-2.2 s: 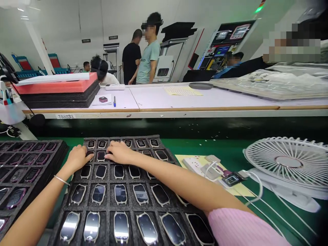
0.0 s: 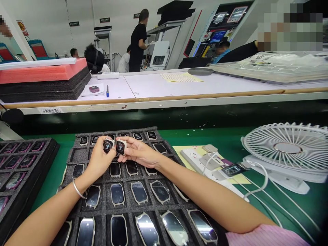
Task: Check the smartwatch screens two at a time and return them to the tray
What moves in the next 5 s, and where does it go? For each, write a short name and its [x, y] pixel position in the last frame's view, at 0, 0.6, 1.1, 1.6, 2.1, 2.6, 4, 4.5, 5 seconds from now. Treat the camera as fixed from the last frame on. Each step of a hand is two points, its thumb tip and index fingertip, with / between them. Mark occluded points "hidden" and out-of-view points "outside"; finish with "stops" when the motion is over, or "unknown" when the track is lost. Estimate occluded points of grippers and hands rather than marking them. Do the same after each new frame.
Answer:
silver smartwatch with black screen: [108, 146] [108, 146] [108, 146] [108, 146] [109, 146] [109, 147] [114, 145] stops
silver smartwatch with black screen: [120, 148] [120, 148] [120, 148] [121, 148] [121, 149] [121, 149] [126, 145] stops
right hand: [124, 151]/[116, 140] [124, 151]/[116, 140] [125, 152]/[117, 141] [125, 152]/[117, 141] [125, 152]/[117, 141] [125, 152]/[117, 142] [127, 141]/[120, 134] [124, 147]/[121, 139] [125, 149]/[121, 139]

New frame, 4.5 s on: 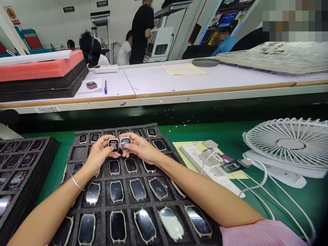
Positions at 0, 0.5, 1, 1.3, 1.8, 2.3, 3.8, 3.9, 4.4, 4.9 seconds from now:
silver smartwatch with black screen: [113, 145] [114, 145] [115, 147] [116, 147] [116, 147] [115, 147] [108, 151] [107, 144] [110, 141] [112, 143]
silver smartwatch with black screen: [126, 143] [126, 144] [126, 144] [127, 144] [127, 143] [126, 144] [154, 206] [133, 150] [128, 140] [128, 141]
left hand: [116, 147]/[114, 138] [117, 146]/[113, 139] [115, 144]/[115, 139] [115, 146]/[116, 140] [116, 147]/[116, 140] [118, 146]/[115, 140] [119, 162]/[113, 136] [118, 152]/[111, 135] [113, 143]/[109, 133] [109, 140]/[111, 134]
right hand: [123, 146]/[120, 137] [124, 148]/[120, 138] [124, 144]/[119, 136] [124, 144]/[120, 136] [125, 148]/[119, 136] [125, 146]/[119, 135] [149, 197]/[123, 169] [138, 167]/[123, 142] [131, 133]/[125, 133] [130, 134]/[123, 134]

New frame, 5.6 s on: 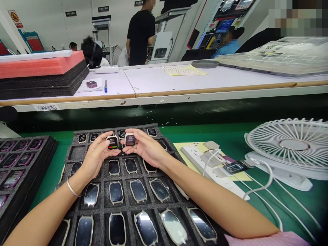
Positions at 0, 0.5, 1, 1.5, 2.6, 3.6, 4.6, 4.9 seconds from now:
silver smartwatch with black screen: [112, 142] [111, 141] [110, 140] [110, 140] [116, 145] [116, 145] [110, 132] [100, 81]
silver smartwatch with black screen: [130, 139] [131, 139] [131, 138] [129, 139] [130, 143] [129, 143] [127, 131] [127, 82]
left hand: [111, 139]/[112, 133] [109, 139]/[111, 132] [108, 138]/[109, 131] [114, 146]/[111, 130] [117, 148]/[118, 135] [117, 147]/[117, 135] [108, 132]/[112, 119] [107, 92]/[101, 60]
right hand: [131, 132]/[126, 131] [132, 131]/[127, 131] [133, 130]/[127, 130] [130, 146]/[124, 131] [126, 146]/[125, 137] [125, 147]/[123, 137] [129, 121]/[122, 121] [130, 65]/[119, 67]

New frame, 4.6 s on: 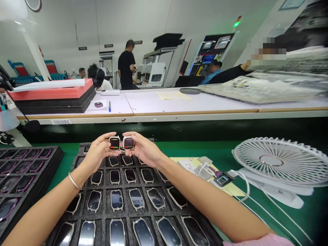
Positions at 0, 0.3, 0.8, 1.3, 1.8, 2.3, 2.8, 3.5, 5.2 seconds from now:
silver smartwatch with black screen: [114, 143] [111, 107] [103, 77] [107, 118] [110, 146] [112, 148] [113, 148] [110, 147] [94, 169]
silver smartwatch with black screen: [128, 143] [129, 108] [131, 71] [132, 118] [124, 148] [124, 148] [125, 150] [129, 147] [155, 165]
left hand: [113, 143]/[116, 133] [115, 115]/[112, 94] [114, 90]/[104, 59] [117, 127]/[110, 104] [116, 149]/[113, 138] [116, 150]/[114, 141] [115, 150]/[115, 141] [107, 144]/[110, 138] [80, 182]/[101, 156]
right hand: [130, 135]/[124, 135] [130, 99]/[123, 99] [133, 80]/[124, 58] [134, 128]/[125, 107] [126, 152]/[120, 140] [126, 153]/[120, 142] [125, 155]/[120, 143] [130, 141]/[126, 140] [167, 177]/[138, 154]

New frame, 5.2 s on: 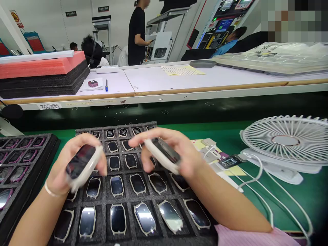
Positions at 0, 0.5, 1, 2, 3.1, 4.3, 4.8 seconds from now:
silver smartwatch with black screen: [83, 164] hidden hidden [103, 137] hidden [81, 149] [81, 149]
silver smartwatch with black screen: [164, 154] hidden hidden [121, 140] hidden hidden hidden
silver smartwatch with black screen: [113, 146] [113, 146] [113, 146] [113, 146] [113, 146] [108, 138] [107, 136]
silver smartwatch with black screen: [127, 145] [127, 145] [127, 145] [127, 145] [127, 145] [121, 139] [120, 140]

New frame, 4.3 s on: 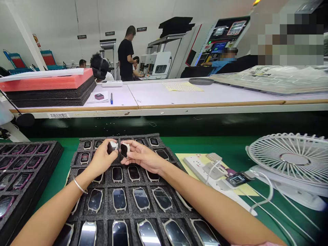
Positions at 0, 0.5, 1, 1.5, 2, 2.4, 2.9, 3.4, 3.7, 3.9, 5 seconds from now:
left hand: [117, 151]/[117, 143] [118, 149]/[115, 140] [118, 151]/[116, 141] [119, 150]/[117, 141] [119, 150]/[117, 141] [120, 150]/[118, 141] [120, 150]/[118, 141] [119, 150]/[118, 141] [120, 150]/[118, 141] [120, 150]/[118, 142] [115, 142]/[117, 142]

